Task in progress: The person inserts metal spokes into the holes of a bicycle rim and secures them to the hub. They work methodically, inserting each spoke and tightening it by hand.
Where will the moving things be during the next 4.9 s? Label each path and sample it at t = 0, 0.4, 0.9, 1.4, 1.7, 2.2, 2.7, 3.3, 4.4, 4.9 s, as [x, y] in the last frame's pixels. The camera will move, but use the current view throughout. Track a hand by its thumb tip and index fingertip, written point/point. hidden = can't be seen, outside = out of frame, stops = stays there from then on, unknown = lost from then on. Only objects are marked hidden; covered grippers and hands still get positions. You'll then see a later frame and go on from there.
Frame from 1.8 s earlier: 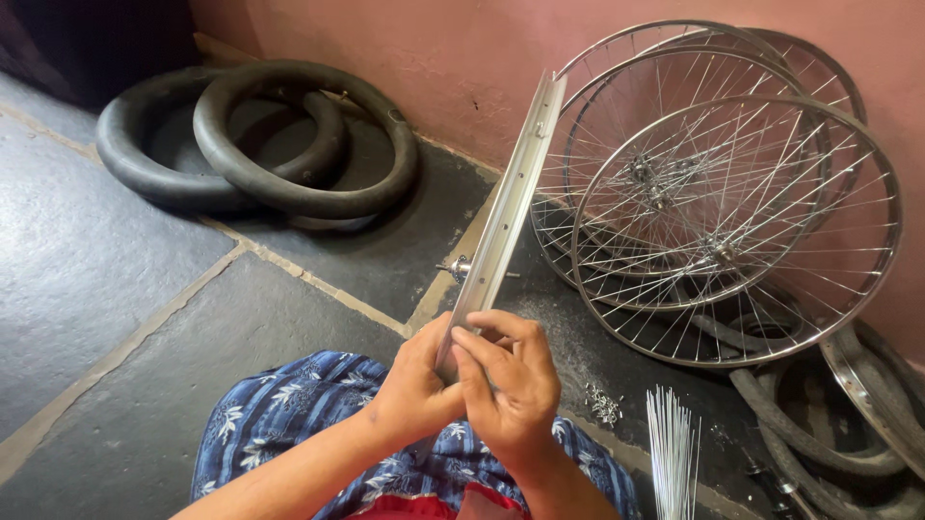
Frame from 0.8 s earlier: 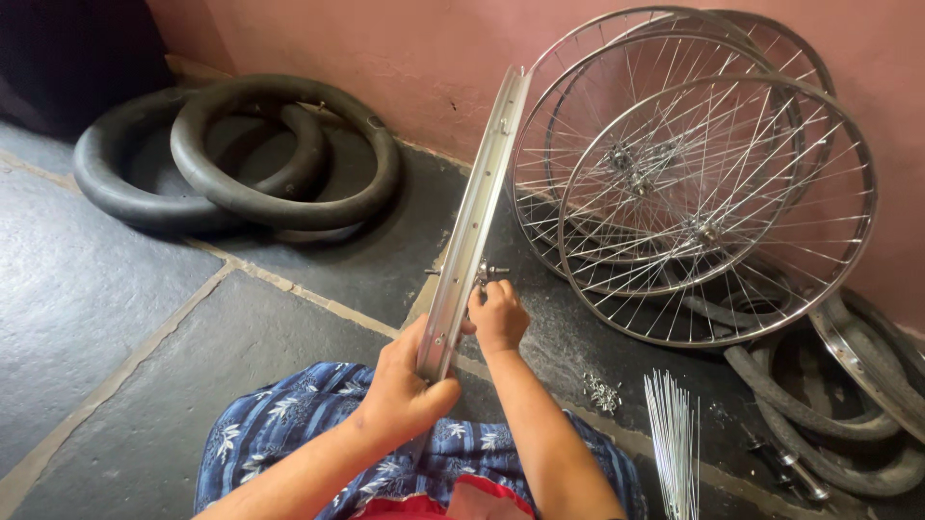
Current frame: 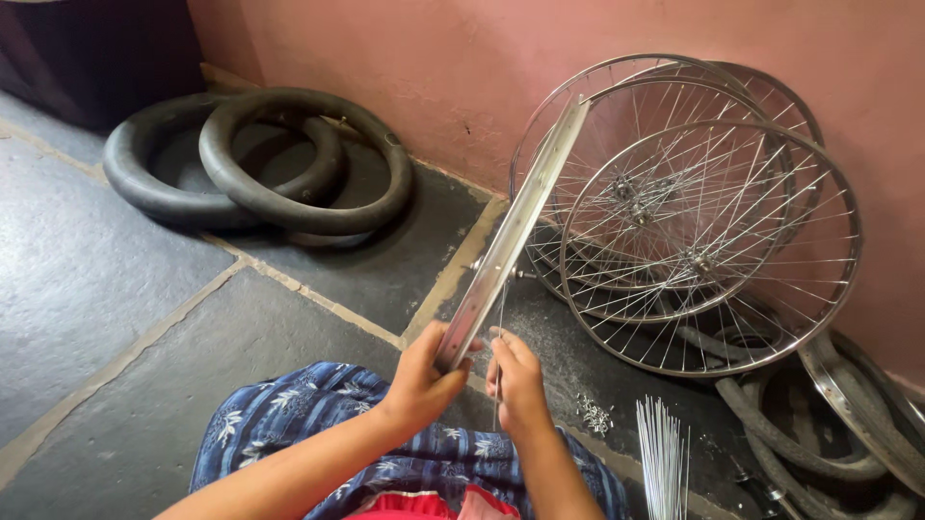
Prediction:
silver bicycle rim: [520, 224] [505, 240] [516, 232] [505, 235] [507, 236] [483, 235] [478, 234] [470, 241] [506, 239] [524, 246]
metal wheel hub with axle: [500, 270] [483, 292] [482, 284] [485, 296] [487, 296] [453, 281] stops
thin metal spoke: [499, 354] [509, 380] hidden hidden hidden hidden hidden hidden hidden hidden
left hand: [467, 362]/[466, 339] [496, 331]/[491, 289] [492, 348]/[467, 318] [485, 346]/[466, 301] [477, 363]/[490, 320] [464, 354]/[467, 302] [454, 359]/[460, 319] [442, 365]/[451, 322] [487, 361]/[492, 310] [510, 356]/[494, 328]
right hand: [498, 341]/[488, 331] [510, 350]/[507, 361] [487, 305]/[468, 306] [490, 299]/[481, 305] [488, 313]/[466, 311] [569, 427]/[591, 423] [569, 425]/[578, 421] [577, 408]/[573, 414] [503, 334]/[507, 317] [502, 346]/[489, 320]

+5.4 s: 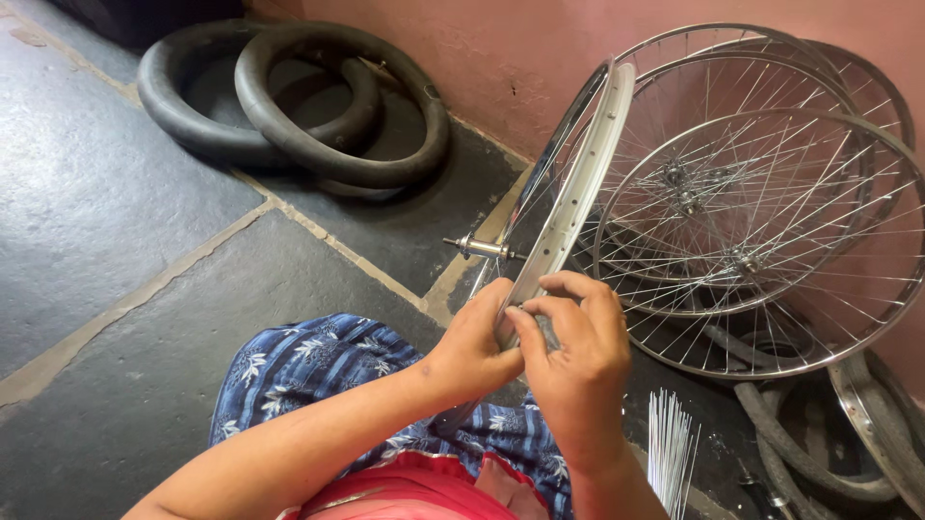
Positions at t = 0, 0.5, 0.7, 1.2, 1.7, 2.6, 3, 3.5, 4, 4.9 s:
silver bicycle rim: [564, 220] [567, 219] [563, 215] [560, 217] [560, 218] [557, 221] [559, 224] [551, 222] [547, 219] [526, 207]
metal wheel hub with axle: [484, 248] [484, 248] [481, 248] [481, 249] [482, 248] [486, 252] [503, 263] [500, 261] [499, 263] [508, 261]
small metal spoke nipple: [507, 309] [509, 313] hidden hidden hidden hidden hidden hidden [494, 326] hidden
left hand: [530, 334]/[517, 306] [531, 344]/[520, 312] [524, 346]/[520, 310] [527, 354]/[525, 313] [527, 348]/[518, 316] [525, 366]/[525, 295] [514, 365]/[521, 317] [511, 356]/[514, 312] [508, 360]/[519, 317] [467, 347]/[499, 284]
right hand: [517, 312]/[534, 304] [519, 318]/[526, 306] [507, 334]/[520, 303] [517, 335]/[522, 315] [513, 324]/[520, 314] [506, 327]/[517, 318] [508, 339]/[511, 322] [494, 332]/[508, 319] [497, 335]/[520, 327] [498, 287]/[504, 297]

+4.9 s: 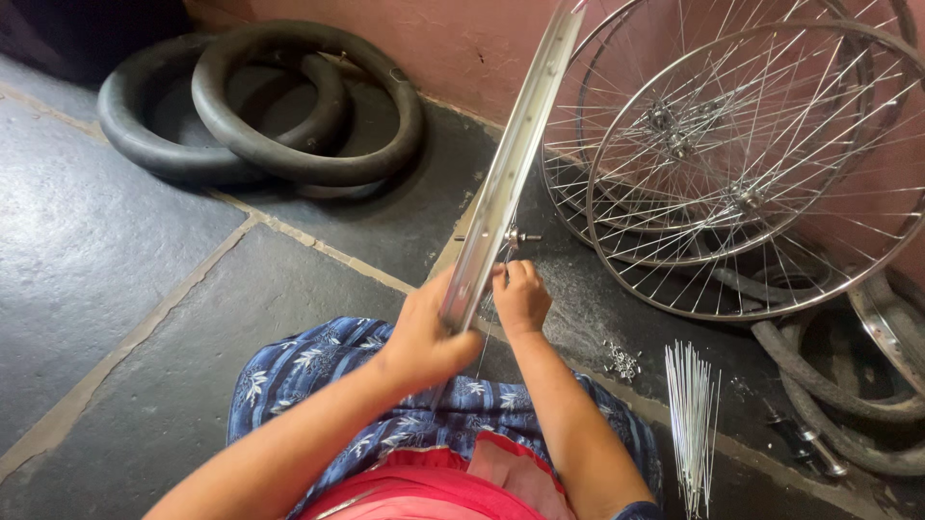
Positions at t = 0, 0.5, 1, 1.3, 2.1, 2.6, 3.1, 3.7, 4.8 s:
silver bicycle rim: [507, 181] [501, 163] [542, 177] [528, 178] [533, 176] [529, 182] [507, 185] [495, 181] [536, 182]
metal wheel hub with axle: [497, 238] [494, 199] [512, 246] [502, 234] [497, 232] [479, 240] [468, 231] [473, 225] [475, 226]
thin metal spoke: [499, 292] [495, 287] [515, 318] hidden hidden hidden hidden hidden hidden
left hand: [469, 332]/[491, 264] [464, 325]/[471, 282] [510, 291]/[508, 251] [511, 304]/[493, 276] [514, 313]/[476, 300] [498, 327]/[481, 279] [470, 339]/[476, 298] [472, 319]/[480, 264] [518, 318]/[514, 276]
right hand: [500, 264]/[507, 273] [491, 289]/[483, 294] [526, 298]/[511, 299] [517, 262]/[496, 259] [509, 260]/[494, 260] [499, 269]/[480, 269] [550, 338]/[559, 323] [600, 334]/[603, 335] [558, 302]/[565, 294]

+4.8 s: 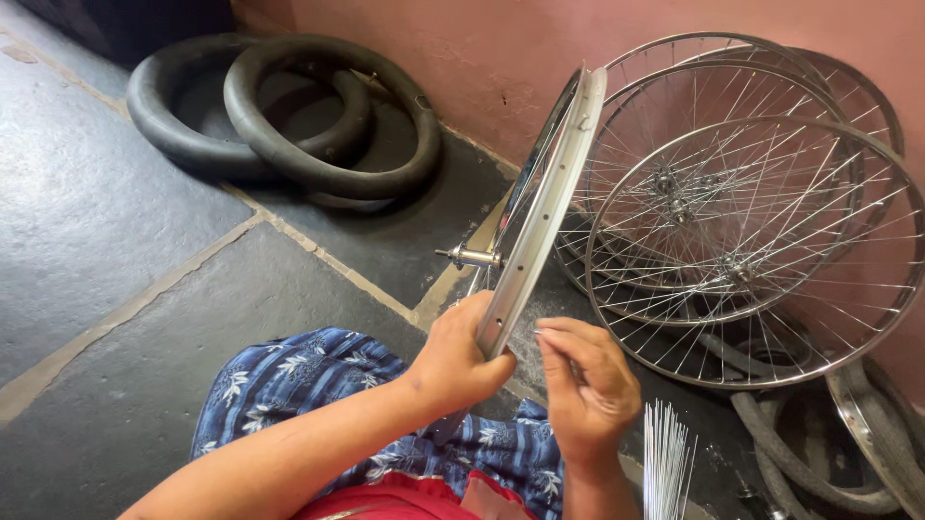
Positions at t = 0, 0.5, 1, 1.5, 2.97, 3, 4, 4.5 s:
silver bicycle rim: [541, 224] [556, 229] [555, 231] [545, 228] [543, 228] [543, 227] [519, 224] [497, 212]
small metal spoke nipple: [536, 332] [510, 332] [507, 339] [500, 339] [492, 350] [491, 350] [468, 345] [446, 345]
left hand: [505, 354]/[507, 311] [516, 359]/[520, 322] [517, 356]/[518, 320] [506, 361]/[510, 318] [500, 363]/[500, 332] [499, 363]/[499, 333] [484, 359]/[488, 328] [455, 367]/[474, 328]
right hand: [547, 344]/[555, 336] [520, 342]/[552, 328] [512, 344]/[533, 333] [497, 348]/[501, 325] [474, 357]/[500, 340] [473, 359]/[501, 340] [468, 354]/[492, 347] [487, 283]/[496, 293]

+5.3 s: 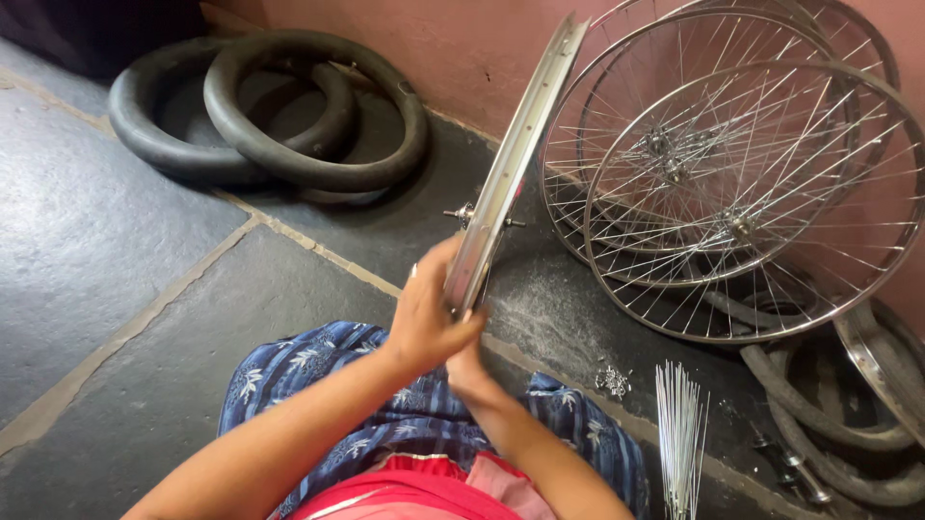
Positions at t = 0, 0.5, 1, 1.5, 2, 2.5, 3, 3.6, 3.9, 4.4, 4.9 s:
silver bicycle rim: [509, 170] [535, 194] [543, 198] [533, 196] [534, 204] [513, 200] [504, 204] [489, 195] [503, 188] [533, 193] [533, 195]
metal wheel hub with axle: [484, 218] [494, 242] [506, 240] [503, 249] [485, 252] [476, 242] [482, 244] [477, 240] stops
left hand: [474, 312]/[457, 252] [472, 330]/[495, 289] [514, 323]/[488, 282] [512, 328]/[481, 304] [486, 360]/[488, 300] [473, 350]/[483, 296] [460, 362]/[467, 331] [462, 344]/[470, 311] [495, 323]/[490, 290] [510, 332]/[520, 281] [514, 331]/[516, 287]
right hand: [453, 313]/[448, 294] [434, 347]/[434, 325] [505, 328]/[490, 328] [467, 317]/[464, 287] [488, 301]/[469, 297] [567, 373]/[581, 354] [578, 391]/[581, 380] [573, 364]/[578, 356] [572, 331]/[574, 317] [507, 303]/[506, 287] [501, 302]/[502, 287]

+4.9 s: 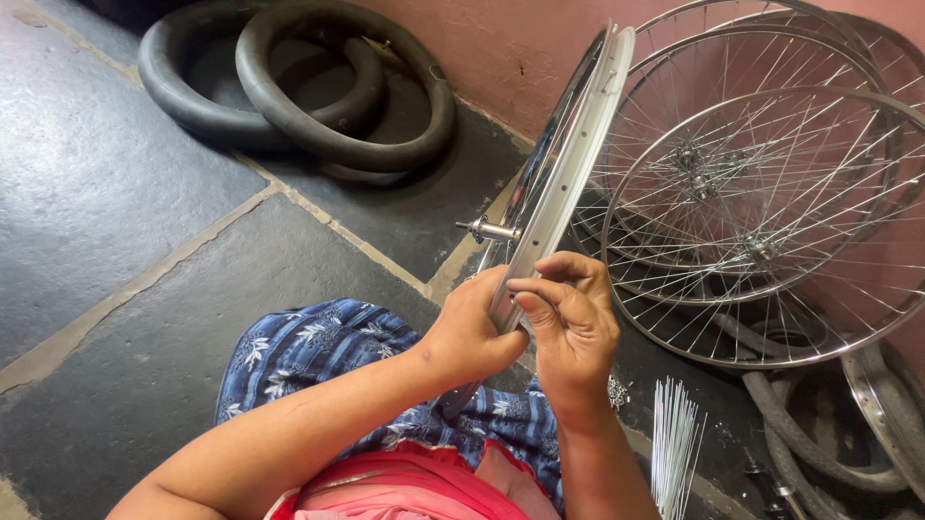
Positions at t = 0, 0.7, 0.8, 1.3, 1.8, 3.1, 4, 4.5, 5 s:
silver bicycle rim: [556, 195] [558, 195] [558, 195] [556, 195] [557, 195] [548, 195] [503, 191] [505, 193] [520, 200]
small metal spoke nipple: [512, 295] [517, 299] [516, 299] [500, 307] [509, 313] hidden [428, 339] [435, 340] [443, 350]
left hand: [521, 329]/[528, 285] [522, 332]/[534, 286] [520, 332]/[532, 286] [524, 326]/[528, 292] [519, 334]/[526, 294] [509, 335]/[516, 300] [443, 356]/[459, 320] [451, 355]/[465, 325] [456, 365]/[466, 338]
right hand: [513, 298]/[516, 284] [522, 301]/[524, 288] [520, 302]/[521, 289] [495, 312]/[517, 302] [487, 323]/[518, 306] [475, 323]/[497, 317] [475, 275]/[489, 270] [487, 268]/[490, 267] [491, 270]/[497, 274]

